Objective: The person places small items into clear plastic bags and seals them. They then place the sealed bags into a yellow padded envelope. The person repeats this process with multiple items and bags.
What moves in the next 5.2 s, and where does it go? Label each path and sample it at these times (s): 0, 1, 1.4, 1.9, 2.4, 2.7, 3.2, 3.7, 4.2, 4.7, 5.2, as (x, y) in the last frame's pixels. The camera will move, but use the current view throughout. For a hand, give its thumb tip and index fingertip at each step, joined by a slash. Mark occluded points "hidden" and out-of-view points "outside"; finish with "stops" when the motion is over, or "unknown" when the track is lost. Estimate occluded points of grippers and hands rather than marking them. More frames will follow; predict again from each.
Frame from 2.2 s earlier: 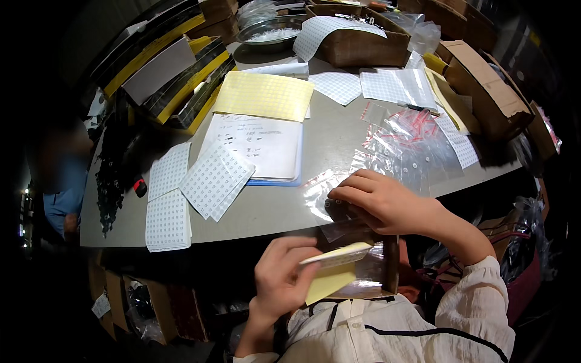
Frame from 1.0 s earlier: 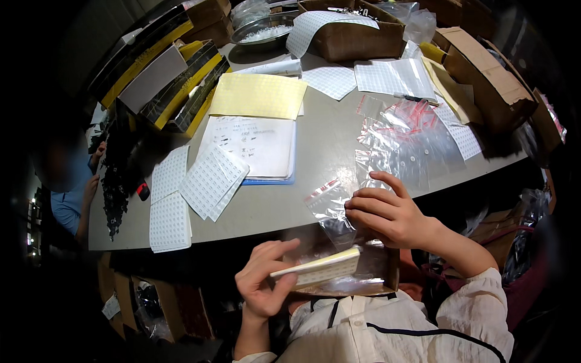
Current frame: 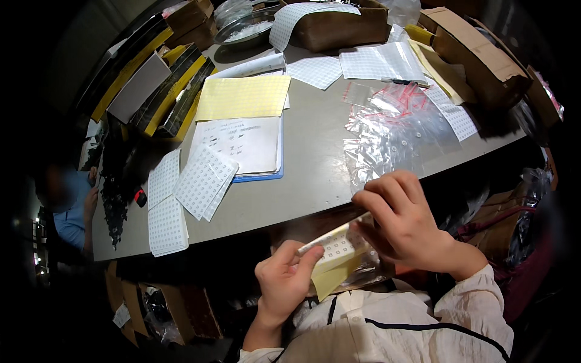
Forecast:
folded yellow sticker sheet: (334, 256) (340, 258) (355, 255) (338, 253) (350, 269) (343, 275) (356, 259) (354, 258) (354, 259) (327, 260) (338, 263)
small clear zip bag: hidden (368, 172) (337, 175) (336, 179) (331, 207) (336, 247) hidden hidden hidden hidden hidden
small clear zip bag: hidden hidden hidden hidden hidden hidden (354, 157) (350, 165) (347, 183) (341, 211) hidden
small clear zip bag: hidden hidden hidden hidden hidden hidden (339, 151) (334, 163) (331, 169) stops
left hand: (316, 247)/(309, 254) (310, 239)/(313, 245) (339, 245)/(336, 239) (338, 240)/(328, 243) (332, 265)/(325, 264) (323, 273)/(318, 270) (345, 253)/(338, 251) (331, 252)/(324, 248) (329, 253)/(321, 253) (286, 254)/(293, 250) (320, 242)/(319, 247)
right hand: (369, 229)/(357, 199) (373, 232)/(361, 208) (361, 218)/(350, 204) (355, 183)/(354, 175) (346, 220)/(345, 197) (369, 189)/(368, 159) (373, 155)/(371, 140) (368, 152)/(365, 131) (379, 181)/(365, 168) (377, 226)/(366, 218) (339, 242)/(332, 229)

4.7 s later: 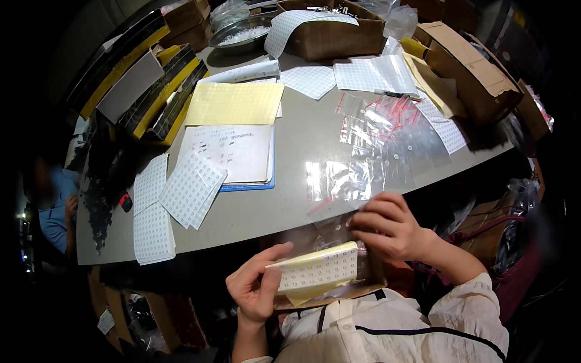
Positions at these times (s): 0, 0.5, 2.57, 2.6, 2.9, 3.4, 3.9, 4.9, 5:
folded yellow sticker sheet: (318, 272) (329, 275) (342, 271) (341, 271) (344, 271) (343, 276) (316, 282) (340, 268) (340, 268)
small clear zip bag: (322, 181) (322, 181) (326, 231) (327, 230) (329, 231) hidden hidden hidden hidden
small clear zip bag: (356, 180) (356, 180) (356, 180) (356, 180) (351, 174) (337, 202) hidden hidden hidden
left hand: (277, 266)/(283, 263) (311, 254)/(309, 259) (319, 256)/(317, 255) (318, 256)/(317, 255) (317, 258)/(317, 255) (318, 263)/(315, 260) (272, 278)/(279, 271) (321, 252)/(321, 247) (320, 252)/(319, 248)
right hand: (366, 238)/(356, 230) (330, 254)/(324, 242) (362, 193)/(354, 175) (364, 183)/(357, 167) (368, 171)/(369, 162) (343, 216)/(342, 173) (366, 237)/(357, 226) (363, 249)/(358, 236) (361, 250)/(357, 239)

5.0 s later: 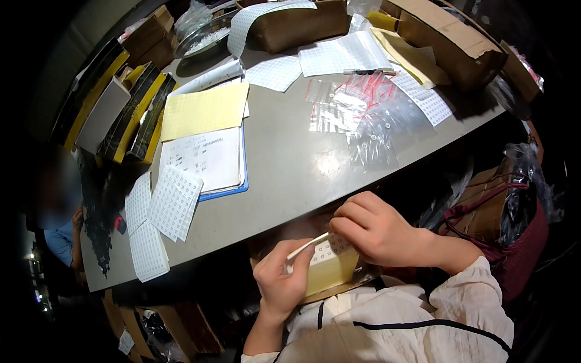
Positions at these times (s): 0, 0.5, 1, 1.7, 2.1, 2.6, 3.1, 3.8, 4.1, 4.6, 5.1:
folded yellow sticker sheet: (329, 260) (315, 258) (314, 236) (331, 223) (328, 228) (324, 233) (335, 232) (330, 251) (330, 252) (329, 268) (324, 250)
small clear zip bag: (372, 150) (370, 144) (312, 176) (308, 167) (309, 168) (314, 162) (311, 191) (317, 226) (318, 227) hidden hidden
small clear zip bag: hidden hidden hidden hidden hidden hidden (303, 167) (293, 196) (296, 196) (325, 206) hidden
small clear zip bag: hidden hidden hidden hidden hidden hidden hidden (327, 167) (329, 166) (314, 176) (311, 179)
left hand: (307, 246)/(305, 242) (286, 241)/(285, 240) (307, 242)/(302, 234) (321, 231)/(319, 225) (323, 235)/(317, 231) (316, 236)/(313, 230) (323, 240)/(320, 234) (320, 253)/(316, 249) (319, 253)/(315, 249) (310, 273)/(310, 262) (316, 244)/(314, 237)
right hand: (349, 239)/(342, 229) (378, 173)/(374, 162) (321, 205)/(319, 196) (327, 196)/(326, 190) (331, 189)/(332, 183) (339, 160)/(342, 158) (318, 171)/(325, 152) (352, 175)/(343, 158) (349, 161)/(342, 143) (339, 182)/(334, 154) (343, 208)/(326, 192)

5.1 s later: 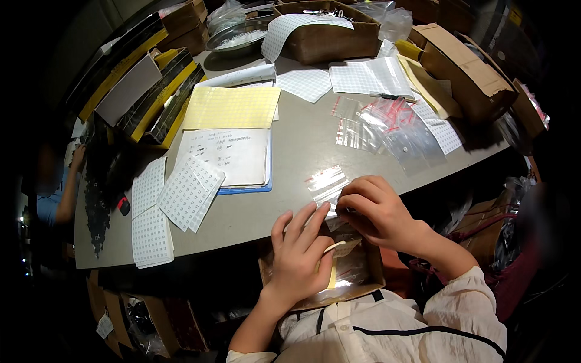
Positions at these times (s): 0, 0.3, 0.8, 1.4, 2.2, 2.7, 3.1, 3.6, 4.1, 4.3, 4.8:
folded yellow sticker sheet: (334, 259) (334, 254) hidden hidden hidden (291, 271) (294, 261) (318, 274) (318, 271) (316, 271) (315, 263)
small clear zip bag: (330, 190) (333, 192) (338, 194) (337, 195) (337, 199) (341, 206) hidden hidden hidden hidden hidden
left hand: (327, 252)/(327, 246) (322, 249)/(324, 247) (324, 248)/(327, 241) (324, 250)/(331, 230) (326, 248)/(328, 242) (254, 271)/(256, 262) (259, 251)/(258, 245) (288, 238)/(289, 241) (289, 233)/(291, 236) (288, 230)/(290, 233) (281, 237)/(283, 242)
right hand: (356, 221)/(345, 203) (356, 228)/(345, 209) (364, 231)/(354, 223) (358, 225)/(350, 216) (345, 204)/(338, 186) (360, 194)/(351, 178) (360, 225)/(350, 209) (353, 233)/(339, 217) (349, 232)/(339, 224) (354, 237)/(340, 231) (353, 197)/(350, 191)

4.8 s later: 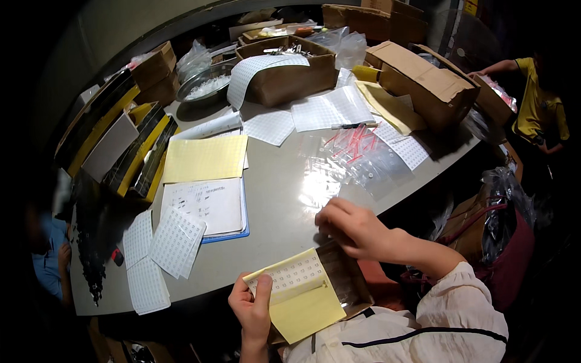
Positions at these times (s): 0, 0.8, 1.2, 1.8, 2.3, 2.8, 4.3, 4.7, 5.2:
folded yellow sticker sheet: (300, 295) (312, 269) (322, 270) (311, 270) (311, 289) (319, 278) (310, 269) stops
small clear zip bag: (320, 189) (311, 200) (284, 210) (270, 222) (276, 245) (277, 233) (266, 228) (271, 229) (274, 233)
small clear zip bag: hidden hidden hidden (323, 186) (317, 204) (310, 211) (300, 221) (311, 223) (303, 221)
left hand: (264, 276)/(267, 280) (287, 270)/(281, 268) (310, 265)/(305, 258) (304, 267)/(293, 261) (307, 272)/(301, 270) (312, 267)/(305, 260) (301, 267)/(299, 255) (308, 270)/(303, 262) (312, 269)/(307, 266)
right hand: (326, 230)/(321, 225) (317, 199)/(321, 182) (294, 214)/(297, 199) (308, 223)/(321, 211) (332, 237)/(329, 216) (333, 218)/(309, 188) (328, 233)/(312, 208) (341, 216)/(326, 195) (324, 224)/(315, 210)

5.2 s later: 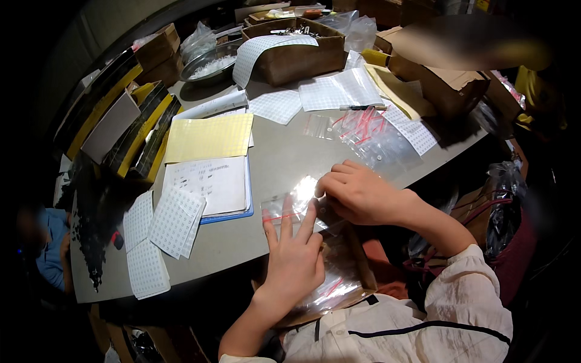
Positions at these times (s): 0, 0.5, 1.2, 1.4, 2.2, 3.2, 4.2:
folded yellow sticker sheet: (312, 254) (312, 256) (318, 248) (321, 247) (341, 261) hidden (259, 296)
small clear zip bag: (309, 201) (304, 207) (299, 208) (295, 209) hidden hidden hidden
left hand: (316, 251)/(311, 248) (307, 250)/(305, 240) (306, 245)/(305, 238) (307, 244)/(304, 237) (311, 259)/(304, 255) (322, 279)/(319, 271) (213, 302)/(219, 295)
right hand: (330, 205)/(321, 190) (317, 200)/(298, 179) (304, 189)/(300, 182) (301, 186)/(291, 177) (297, 218)/(271, 202) (312, 272)/(292, 255) (340, 262)/(325, 242)

